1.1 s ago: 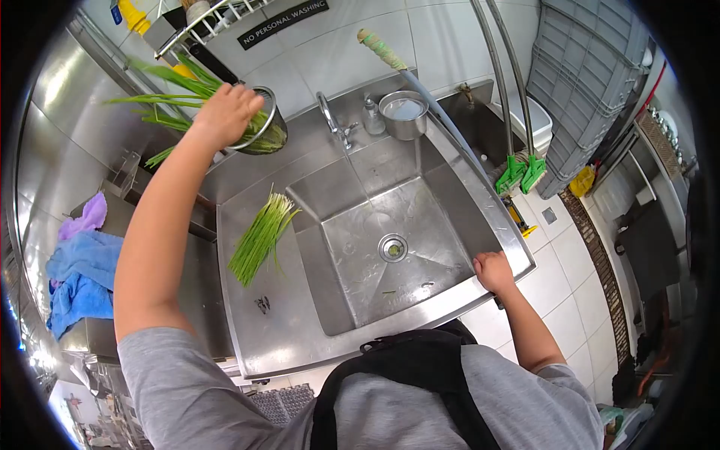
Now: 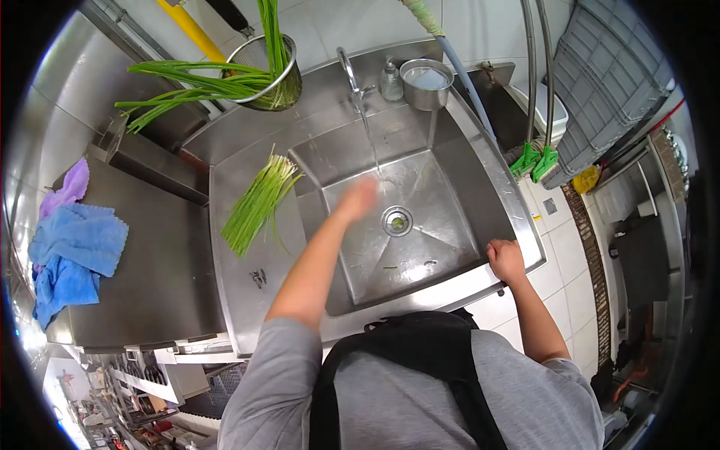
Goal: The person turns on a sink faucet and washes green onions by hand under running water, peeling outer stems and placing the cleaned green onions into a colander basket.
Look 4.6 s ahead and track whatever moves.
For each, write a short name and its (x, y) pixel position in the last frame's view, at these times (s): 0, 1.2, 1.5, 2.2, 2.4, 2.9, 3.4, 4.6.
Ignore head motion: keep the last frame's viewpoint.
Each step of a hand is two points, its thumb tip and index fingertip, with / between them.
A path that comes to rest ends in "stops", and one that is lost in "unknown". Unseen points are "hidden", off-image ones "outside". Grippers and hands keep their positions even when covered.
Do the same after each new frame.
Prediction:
small bunch of green onions: hidden (261, 186) (245, 172) (360, 144) (359, 141) (371, 143) (393, 149) (417, 223)
left hand: (367, 189)/(366, 181) (271, 179)/(262, 178) (256, 168)/(246, 164) (362, 124)/(355, 117) (359, 135)/(357, 133) (377, 181)/(373, 174) (375, 90)/(383, 93) (363, 89)/(374, 90)
right hand: (491, 246)/(493, 250) (490, 244)/(492, 248) (490, 243)/(492, 248) (352, 113)/(351, 117) (352, 108)/(348, 113) (357, 118)/(351, 122) (383, 120)/(378, 128) (396, 185)/(398, 192)

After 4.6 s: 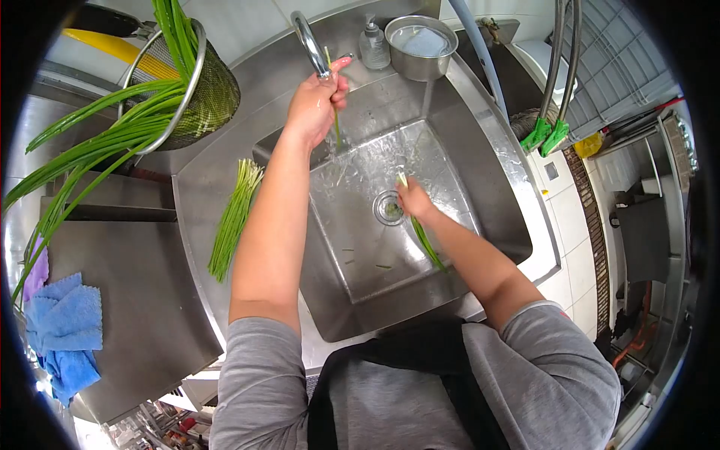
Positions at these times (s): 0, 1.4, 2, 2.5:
small bunch of green onions: (417, 225) (371, 178) (383, 161) (420, 218)
single green onion stalk: (334, 101) (323, 109) (322, 110) (330, 113)
left hand: (336, 69)/(352, 68) (330, 73)/(336, 71) (347, 101)/(346, 106) (318, 71)/(325, 72)
right hand: (390, 180)/(392, 187) (356, 147)/(359, 152) (371, 128)/(372, 129) (400, 184)/(399, 182)

